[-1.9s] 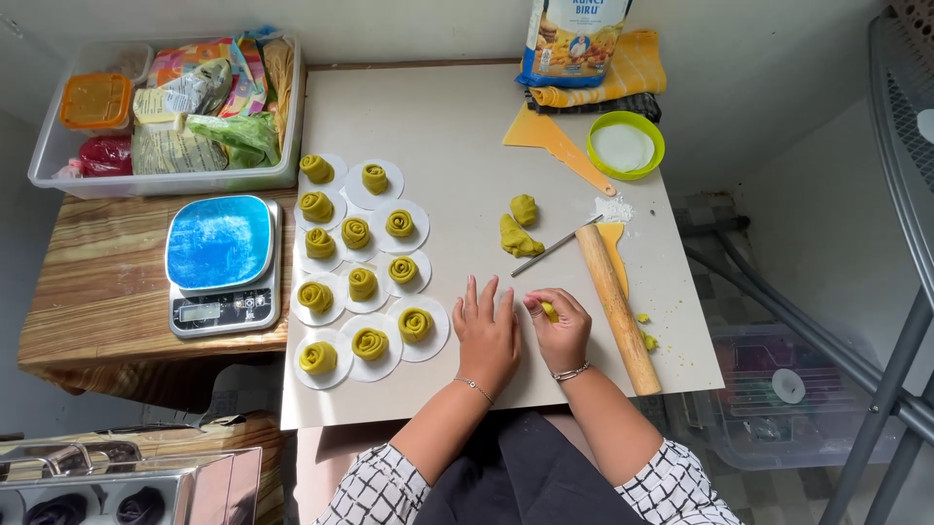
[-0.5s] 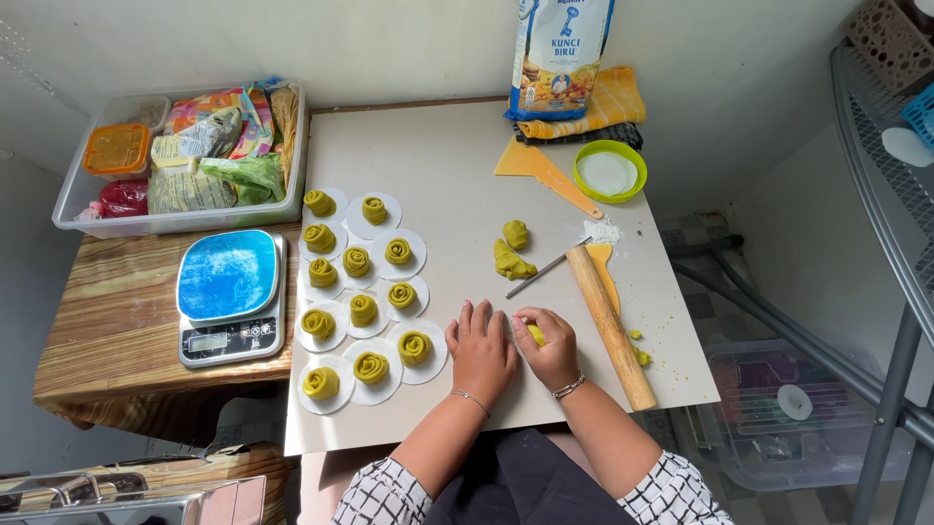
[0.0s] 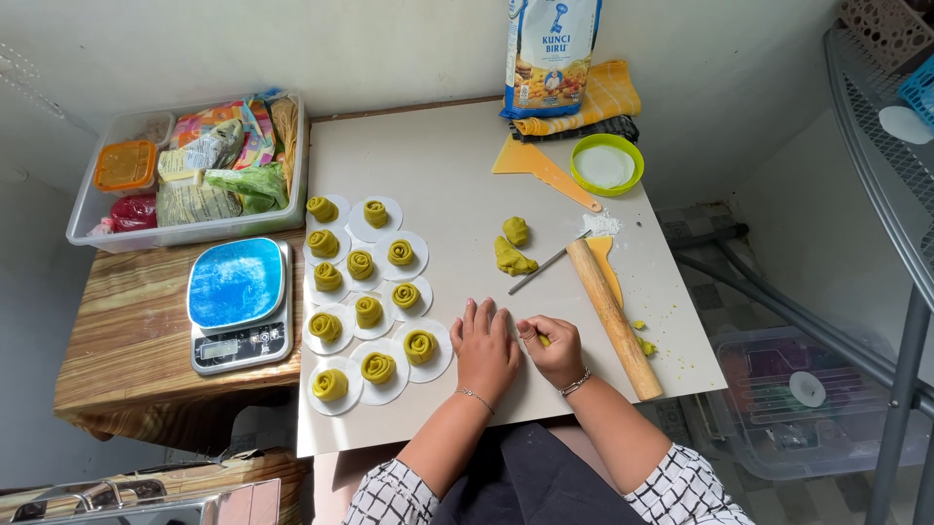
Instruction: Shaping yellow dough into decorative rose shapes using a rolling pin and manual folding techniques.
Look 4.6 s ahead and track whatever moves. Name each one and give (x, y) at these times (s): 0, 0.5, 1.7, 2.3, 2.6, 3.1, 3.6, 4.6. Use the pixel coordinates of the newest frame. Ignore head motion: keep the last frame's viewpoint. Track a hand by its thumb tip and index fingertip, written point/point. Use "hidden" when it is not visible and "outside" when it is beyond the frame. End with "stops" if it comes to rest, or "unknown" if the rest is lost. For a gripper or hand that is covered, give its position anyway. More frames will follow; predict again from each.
small yellow dough ball: (544, 340) (529, 324) (527, 311) (539, 311) (535, 318) (534, 316) (537, 320) (548, 321)
right hand: (520, 322)/(521, 339) (513, 329)/(521, 312) (507, 330)/(530, 292) (531, 311)/(533, 298) (513, 324)/(534, 300) (527, 322)/(531, 307) (515, 322)/(526, 310) (525, 299)/(535, 338)

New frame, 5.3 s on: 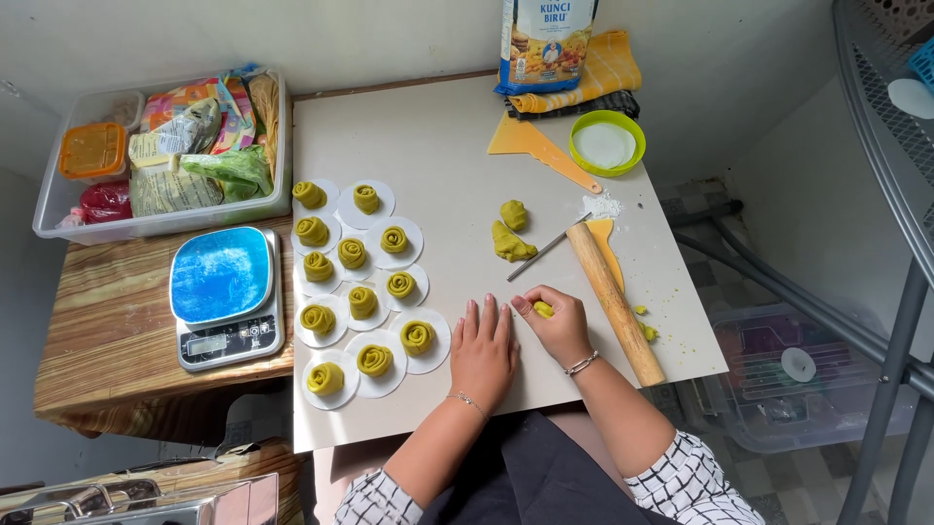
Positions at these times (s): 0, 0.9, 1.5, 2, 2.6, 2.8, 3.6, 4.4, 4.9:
small yellow dough ball: (543, 309) (544, 308) (535, 303) (535, 312) (529, 313) (536, 311) hidden hidden (540, 343)
right hand: (514, 299)/(520, 304) (520, 313)/(543, 289) (523, 299)/(522, 283) (510, 315)/(527, 294) (515, 318)/(516, 302) (526, 314)/(523, 305) (510, 344)/(495, 320) (521, 354)/(514, 327) (525, 363)/(528, 317)

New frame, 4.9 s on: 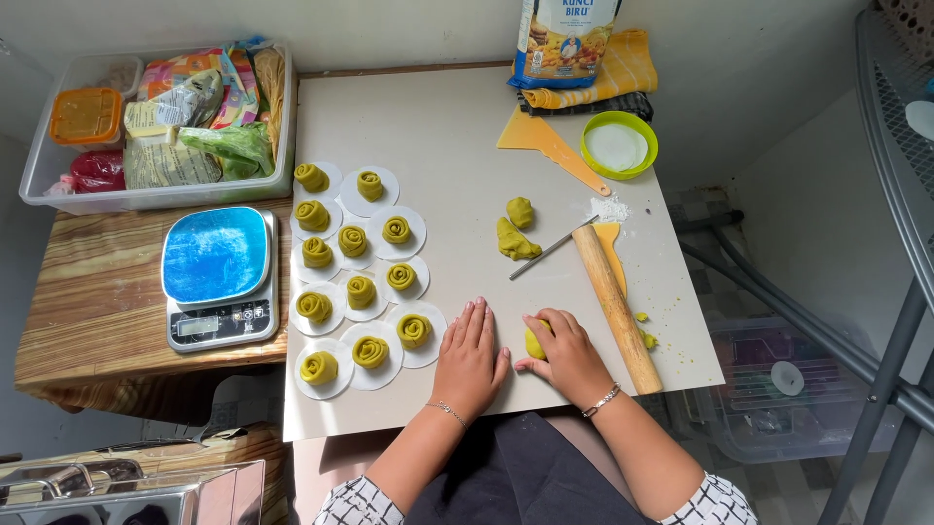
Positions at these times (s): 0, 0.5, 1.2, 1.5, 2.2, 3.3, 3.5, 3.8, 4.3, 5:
small yellow dough ball: (536, 344) (528, 336) hidden hidden (527, 322) (518, 323) (516, 323) (524, 332) (519, 320) (513, 328)
right hand: (519, 363)/(525, 317) (519, 348)/(515, 326) (505, 337)/(508, 312) (508, 333)/(505, 313) (514, 336)/(514, 308) (503, 344)/(511, 308) (527, 343)/(498, 319) (520, 352)/(512, 315) (506, 336)/(508, 307) (511, 333)/(501, 306)

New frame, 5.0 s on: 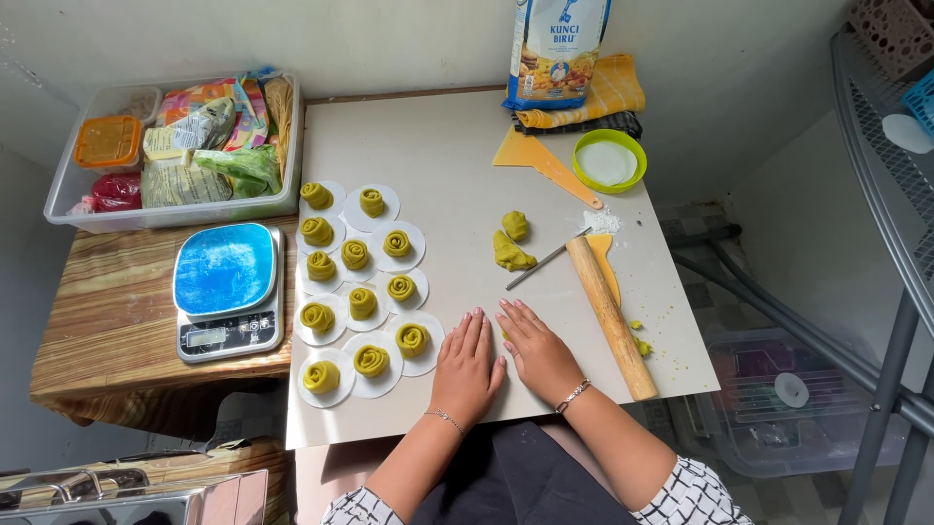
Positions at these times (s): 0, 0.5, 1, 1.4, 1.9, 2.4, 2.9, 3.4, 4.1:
small yellow dough ball: (508, 337) (512, 338) (517, 339) (524, 352) (518, 356) (521, 345) (518, 334) (515, 323) (525, 342)
right hand: (506, 341)/(497, 315) (505, 334)/(500, 315) (506, 348)/(505, 321) (518, 363)/(515, 331) (516, 367)/(510, 338) (519, 368)/(499, 344) (512, 354)/(494, 329) (504, 347)/(500, 312) (529, 361)/(507, 335)

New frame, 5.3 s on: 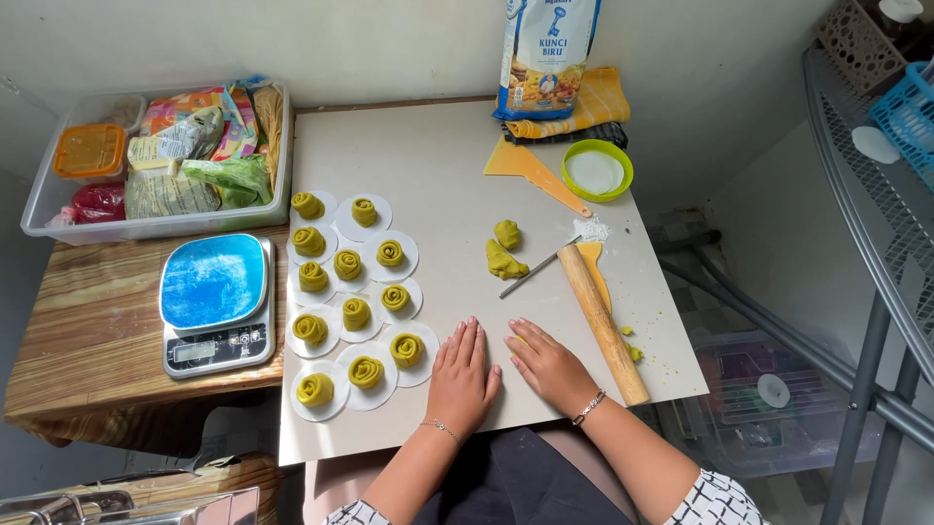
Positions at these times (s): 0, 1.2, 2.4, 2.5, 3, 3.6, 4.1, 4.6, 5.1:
right hand: (512, 359)/(504, 340) (499, 353)/(497, 321) (498, 352)/(494, 317) (494, 361)/(481, 332) (493, 352)/(492, 320) (496, 353)/(486, 325) (494, 348)/(485, 322) (492, 349)/(482, 320) (508, 356)/(501, 326)

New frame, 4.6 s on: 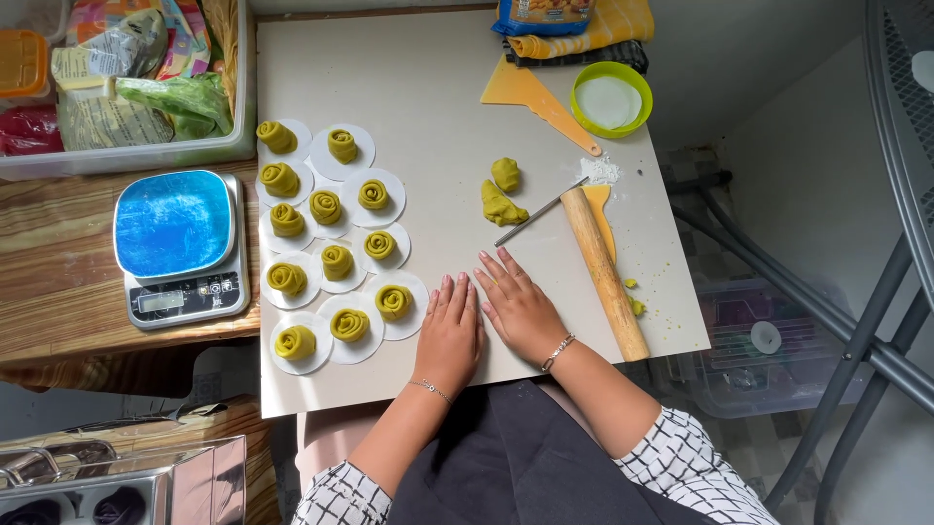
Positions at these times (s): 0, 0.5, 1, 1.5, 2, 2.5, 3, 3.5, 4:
small yellow dough ball: hidden (507, 298) (511, 296) (514, 309) (518, 332) (515, 312) (504, 309) (493, 307) (508, 299)
right hand: (484, 303)/(474, 272) (501, 311)/(494, 278) (505, 306)/(508, 273) (507, 321)/(505, 288) (509, 351)/(502, 313) (498, 354)/(501, 294) (492, 321)/(476, 295) (489, 321)/(478, 285) (496, 317)/(495, 275)

